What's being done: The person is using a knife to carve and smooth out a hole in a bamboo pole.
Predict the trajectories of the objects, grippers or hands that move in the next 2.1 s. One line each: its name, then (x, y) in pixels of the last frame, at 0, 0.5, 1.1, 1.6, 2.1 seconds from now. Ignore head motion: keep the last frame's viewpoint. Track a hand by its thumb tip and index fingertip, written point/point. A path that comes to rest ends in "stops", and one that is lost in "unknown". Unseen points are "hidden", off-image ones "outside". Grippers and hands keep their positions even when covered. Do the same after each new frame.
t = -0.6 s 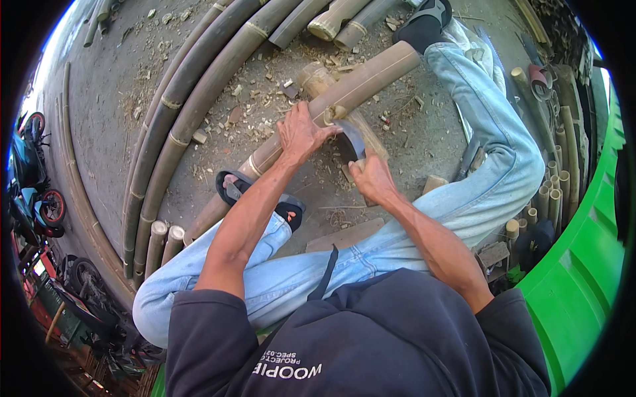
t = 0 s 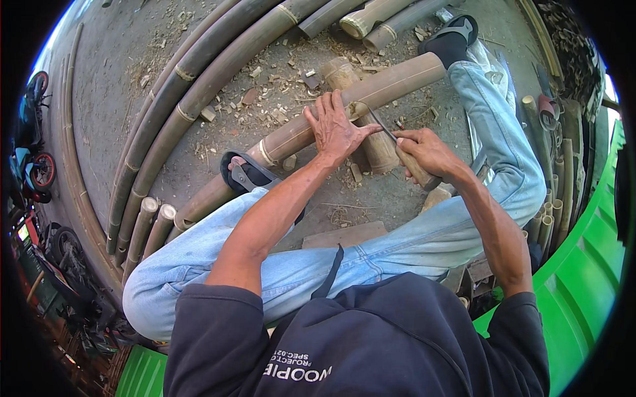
wooden-handled carving knife: (401, 150) (406, 136) (407, 119) (407, 155) (556, 171)
left hand: (378, 129)/(337, 90) (380, 126)/(337, 91) (375, 121)/(335, 92) (319, 135)/(304, 89) (128, 89)/(126, 61)
right hand: (400, 144)/(392, 140) (399, 129)/(396, 133) (395, 115)/(398, 124) (402, 150)/(392, 143) (558, 171)/(558, 156)

